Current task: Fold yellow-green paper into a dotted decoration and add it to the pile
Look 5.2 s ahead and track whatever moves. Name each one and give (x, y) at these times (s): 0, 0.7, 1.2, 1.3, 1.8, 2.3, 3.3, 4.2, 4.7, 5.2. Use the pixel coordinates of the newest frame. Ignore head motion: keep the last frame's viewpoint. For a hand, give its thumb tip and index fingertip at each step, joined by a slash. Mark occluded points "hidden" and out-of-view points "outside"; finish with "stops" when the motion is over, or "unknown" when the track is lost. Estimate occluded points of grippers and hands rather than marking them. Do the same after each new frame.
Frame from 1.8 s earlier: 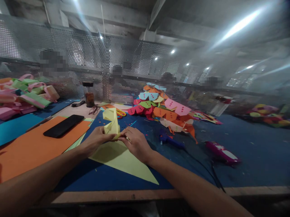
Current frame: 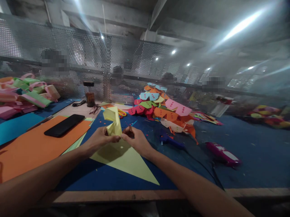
folded yellow-green paper: (114, 124) (114, 124) (114, 124) (114, 124) (114, 124) (114, 124) (116, 124) (123, 148) (123, 150) (122, 150)
left hand: (122, 138)/(119, 137) (121, 138)/(118, 136) (122, 138)/(117, 136) (122, 137)/(118, 136) (121, 138)/(117, 135) (120, 137)/(117, 134) (120, 138)/(118, 136) (116, 125)/(118, 129) (121, 134)/(117, 136) (120, 133)/(116, 136)
right hand: (121, 134)/(123, 136) (121, 134)/(122, 138) (121, 134)/(123, 138) (121, 134)/(123, 138) (120, 137)/(123, 139) (122, 134)/(124, 137) (123, 132)/(124, 135) (126, 130)/(122, 131) (123, 133)/(122, 130) (120, 134)/(121, 136)

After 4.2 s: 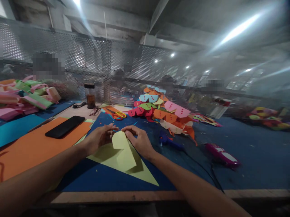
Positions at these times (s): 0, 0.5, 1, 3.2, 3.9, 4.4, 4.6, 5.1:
folded yellow-green paper: (123, 149) (123, 151) (122, 151) (117, 128) (111, 118) (108, 120) (109, 123) (108, 123)
blue glue gun: (170, 142) (170, 142) (170, 142) (170, 142) (170, 142) (166, 142) (164, 140) (168, 116)
left hand: (116, 126)/(118, 130) (121, 135)/(117, 137) (120, 134)/(116, 137) (112, 122)/(111, 119) (105, 118)/(102, 115) (101, 120)/(99, 118) (103, 122)/(101, 120) (103, 122)/(102, 120)
right hand: (126, 132)/(121, 132) (123, 134)/(121, 131) (120, 135)/(121, 137) (128, 127)/(127, 128) (157, 121)/(155, 118) (173, 145)/(170, 138) (173, 144)/(169, 137) (168, 127)/(169, 130)

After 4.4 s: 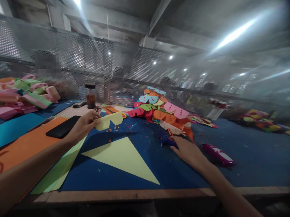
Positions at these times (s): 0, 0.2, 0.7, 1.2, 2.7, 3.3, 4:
folded yellow-green paper: (110, 120) (111, 124) (110, 123) (110, 124) (112, 129) stops
blue glue gun: (167, 142) (165, 140) (172, 117) (173, 110) (141, 127) (137, 132) (136, 133)
left hand: (103, 121)/(101, 118) (105, 123)/(103, 120) (105, 122)/(103, 120) (106, 123)/(104, 121) (108, 125)/(104, 125) stops
right hand: (172, 145)/(170, 138) (173, 145)/(169, 138) (169, 128)/(170, 130) (155, 124)/(155, 124) (133, 137)/(135, 140) (132, 139)/(139, 144) (131, 140)/(139, 144)

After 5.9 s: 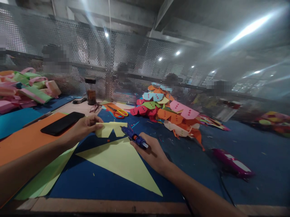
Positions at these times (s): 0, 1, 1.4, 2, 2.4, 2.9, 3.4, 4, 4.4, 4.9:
folded yellow-green paper: (112, 128) (111, 127) (111, 126) (111, 127) (111, 127) (111, 127) (109, 122) (103, 112) (100, 110) (101, 113)
blue glue gun: (135, 138) (141, 132) (140, 132) (138, 134) (138, 135) (138, 135) (139, 133) (138, 128) (130, 127) (131, 127)
left hand: (106, 125)/(102, 124) (105, 123)/(102, 123) (105, 123)/(101, 123) (105, 123)/(102, 123) (104, 123)/(102, 123) (105, 123)/(102, 123) (103, 121)/(100, 120) (95, 111)/(91, 112) (93, 109)/(89, 111) (95, 113)/(90, 112)
right hand: (133, 142)/(143, 147) (131, 139)/(135, 142) (131, 139)/(135, 142) (131, 141)/(136, 144) (131, 141)/(137, 144) (130, 141)/(138, 145) (130, 140)/(133, 142) (128, 134)/(132, 136) (123, 134)/(126, 136) (125, 135)/(130, 139)

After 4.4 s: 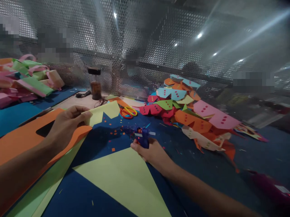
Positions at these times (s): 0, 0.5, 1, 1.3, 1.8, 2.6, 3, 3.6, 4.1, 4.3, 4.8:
folded yellow-green paper: (103, 112) (104, 116) (105, 118) (106, 118) (106, 118) (106, 120) (111, 128) (113, 133) stops
blue glue gun: (140, 134) (142, 136) (141, 137) (140, 136) (141, 136) (152, 139) (151, 144) (145, 151) (144, 150) stops
left hand: (94, 111)/(90, 112) (96, 116)/(91, 114) (98, 118)/(94, 115) (99, 119)/(94, 116) (98, 118)/(94, 116) (99, 120)/(94, 117) (104, 126)/(100, 123) (107, 131)/(102, 127) stops
right hand: (132, 143)/(135, 145) (134, 146)/(139, 150) (133, 147)/(140, 152) (133, 146)/(141, 152) (133, 146)/(139, 149) (141, 149)/(145, 152) (139, 154)/(143, 155) (139, 160)/(147, 164) (139, 159)/(146, 160) (139, 158)/(145, 159) (139, 160)/(143, 160)

